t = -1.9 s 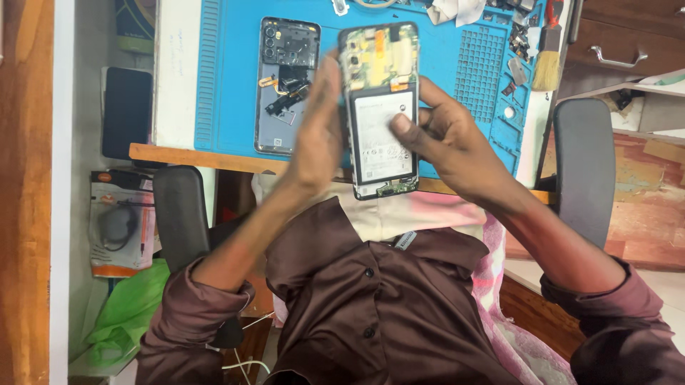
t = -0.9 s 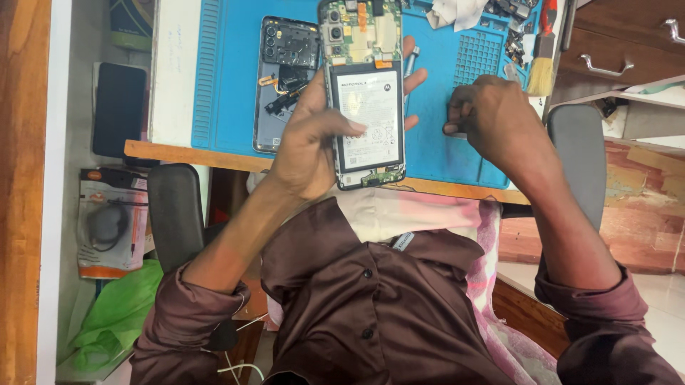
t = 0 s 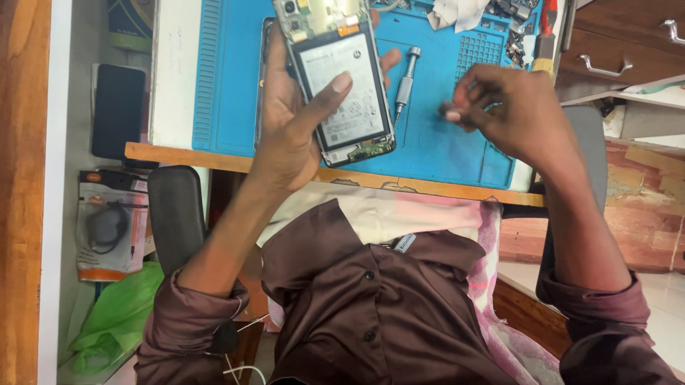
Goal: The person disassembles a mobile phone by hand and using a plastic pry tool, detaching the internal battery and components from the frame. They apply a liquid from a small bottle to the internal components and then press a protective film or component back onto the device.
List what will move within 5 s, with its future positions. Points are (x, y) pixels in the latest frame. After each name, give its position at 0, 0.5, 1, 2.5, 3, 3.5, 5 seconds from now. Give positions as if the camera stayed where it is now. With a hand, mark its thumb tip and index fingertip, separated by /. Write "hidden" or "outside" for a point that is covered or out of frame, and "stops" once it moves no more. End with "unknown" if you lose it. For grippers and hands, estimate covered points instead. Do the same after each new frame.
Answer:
opened phone with exposed battery: (335, 73) (370, 95) (368, 97) (377, 113) (365, 106) (351, 120) (338, 117)
small flat gray pry tool: (449, 109) (421, 102) (416, 112) (413, 123) (402, 115) (394, 129) (356, 158)
left hand: (347, 82)/(320, 8) (383, 109)/(344, 39) (386, 116)/(352, 39) (348, 105)/(377, 81) (320, 89)/(383, 67) (409, 145)/(387, 70) (303, 92)/(357, 96)
right hand: (450, 118)/(463, 103) (433, 105)/(434, 86) (424, 113)/(430, 97) (411, 125)/(397, 118) (403, 117)/(390, 105) (409, 142)/(400, 149) (370, 168)/(365, 147)

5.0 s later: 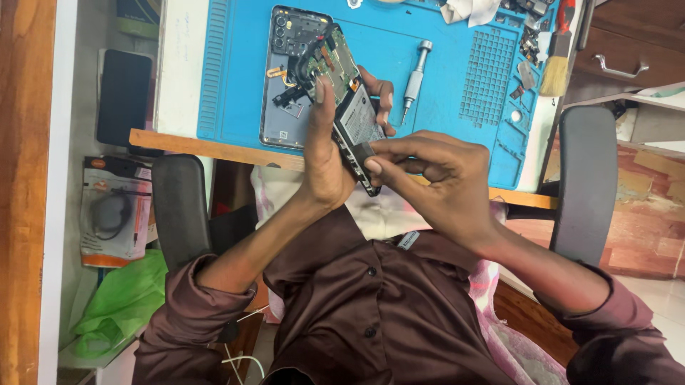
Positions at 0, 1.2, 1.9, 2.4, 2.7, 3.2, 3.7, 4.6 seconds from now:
opened phone with exposed battery: (347, 111) (348, 128) (383, 117) (380, 136) (381, 139) (370, 123) (363, 124) (370, 137)
small flat gray pry tool: (364, 154) (415, 143) (421, 101) (416, 121) (421, 119) (412, 113) (403, 119) (412, 135)
left hand: (312, 85)/(366, 91) (261, 89)/(342, 72) (390, 106)/(386, 59) (430, 139)/(371, 86) (430, 137)/(377, 102) (384, 109)/(353, 84) (379, 109)/(347, 84) (431, 154)/(365, 66)
right hand: (377, 164)/(372, 142) (408, 144)/(422, 126) (419, 116)/(405, 105) (424, 138)/(414, 144) (420, 139)/(424, 153) (417, 123)/(424, 108) (406, 134)/(413, 124) (417, 140)/(408, 145)

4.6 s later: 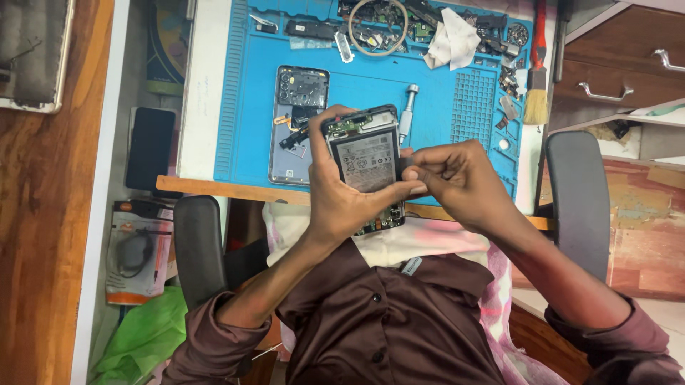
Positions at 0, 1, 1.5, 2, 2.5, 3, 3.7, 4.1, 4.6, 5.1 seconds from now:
opened phone with exposed battery: (366, 171) (367, 163) (363, 161) (348, 161) (354, 169) (355, 170) (354, 171) (353, 171) (361, 177) (360, 177)
small flat gray pry tool: (406, 167) (397, 148) (387, 144) (384, 151) (387, 155) (387, 157) (385, 157) (386, 159) stops
clear reddish plastic bottle: hidden hidden hidden outside (489, 95) (485, 97) (490, 99) (480, 113) (480, 120) (485, 119)
left hand: (420, 182)/(358, 113) (401, 172)/(352, 100) (389, 164)/(356, 109) (391, 169)/(349, 103) (391, 177)/(354, 113) (390, 179)/(352, 115) (391, 179)/(351, 110) (394, 178)/(334, 102) (395, 180)/(348, 112) (395, 180)/(346, 111)
right hand: (411, 171)/(403, 176) (408, 152)/(408, 150) outside (474, 24)/outside (451, 85)/(449, 80) (449, 85)/(451, 88) (454, 90)/(460, 92) (443, 108)/(452, 103) (447, 113)/(455, 108) (456, 109)/(461, 103)

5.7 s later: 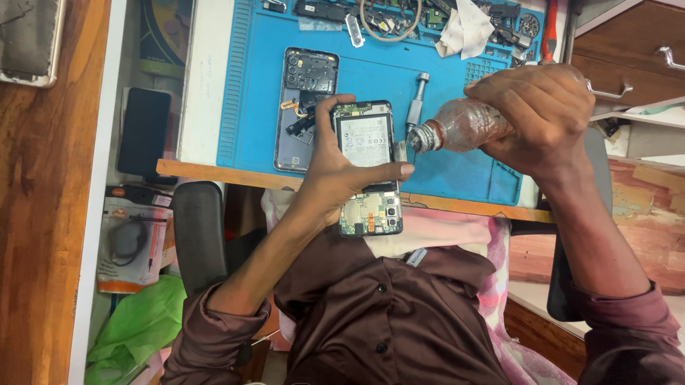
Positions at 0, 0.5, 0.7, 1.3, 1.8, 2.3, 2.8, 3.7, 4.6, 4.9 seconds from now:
left hand: (403, 172)/(357, 100) (404, 168)/(358, 95) (399, 157)/(354, 92) (396, 148)/(340, 93) (394, 147)/(341, 96) (396, 148)/(343, 98) (398, 148)/(344, 98) (399, 150)/(347, 98) stops
right hand: (469, 102)/(476, 95) (469, 99)/(473, 92) (473, 95)/(471, 94) (459, 107)/(459, 104) (459, 109)/(461, 110) (459, 109)/(461, 115) (457, 109)/(463, 115) (464, 105)/(469, 112) stops

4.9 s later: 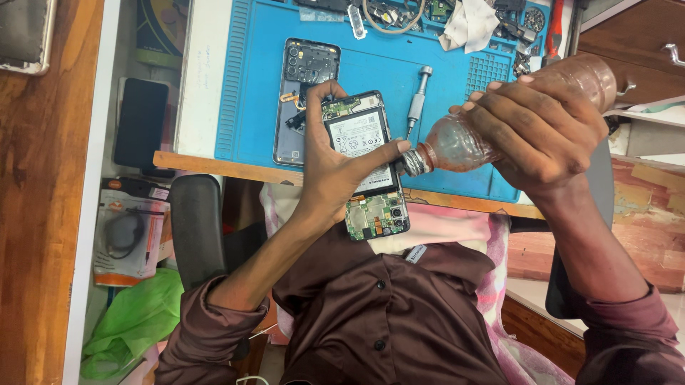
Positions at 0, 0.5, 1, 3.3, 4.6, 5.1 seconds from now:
opened phone with exposed battery: (365, 166) (365, 166) (367, 167) (349, 145) (368, 162) (368, 146)
small flat gray pry tool: hidden hidden hidden (384, 137) (401, 143) (400, 129)
left hand: (402, 150)/(352, 97) (403, 151)/(353, 98) (403, 150)/(353, 99) (391, 133)/(330, 81) (416, 155)/(350, 106) (370, 115)/(336, 87)
right hand: (470, 106)/(475, 109) (467, 108)/(476, 109) (468, 104)/(476, 108) (463, 1)/outside (403, 154)/(397, 168) (408, 132)/(404, 127)

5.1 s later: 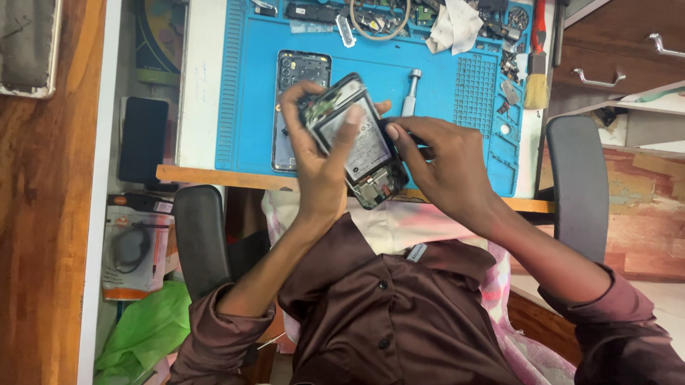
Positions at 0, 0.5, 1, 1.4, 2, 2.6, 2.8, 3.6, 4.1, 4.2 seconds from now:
opened phone with exposed battery: (356, 145) (357, 149) (371, 156) (342, 125) (404, 198) (346, 146) (341, 140) (343, 142) (350, 148) (350, 149)
small flat gray pry tool: (389, 128) (385, 128) (403, 141) (429, 101) (433, 103) (408, 126) (388, 148) (380, 156) (390, 160) (390, 161)
left hand: (355, 115)/(323, 90) (316, 103)/(345, 86) (330, 109)/(369, 107) (281, 116)/(304, 74) (377, 122)/(446, 117) (286, 94)/(354, 71) (275, 99)/(338, 63) (284, 104)/(342, 68) (295, 117)/(354, 78) (297, 118)/(356, 79)
right hand: (396, 130)/(393, 126) (392, 133)/(395, 121) (419, 132)/(424, 126) (443, 96)/(437, 94) (439, 105)/(446, 100) (418, 129)/(414, 108) (399, 151)/(394, 134) (383, 164)/(386, 156) (389, 162)/(381, 159) (390, 165)/(383, 161)

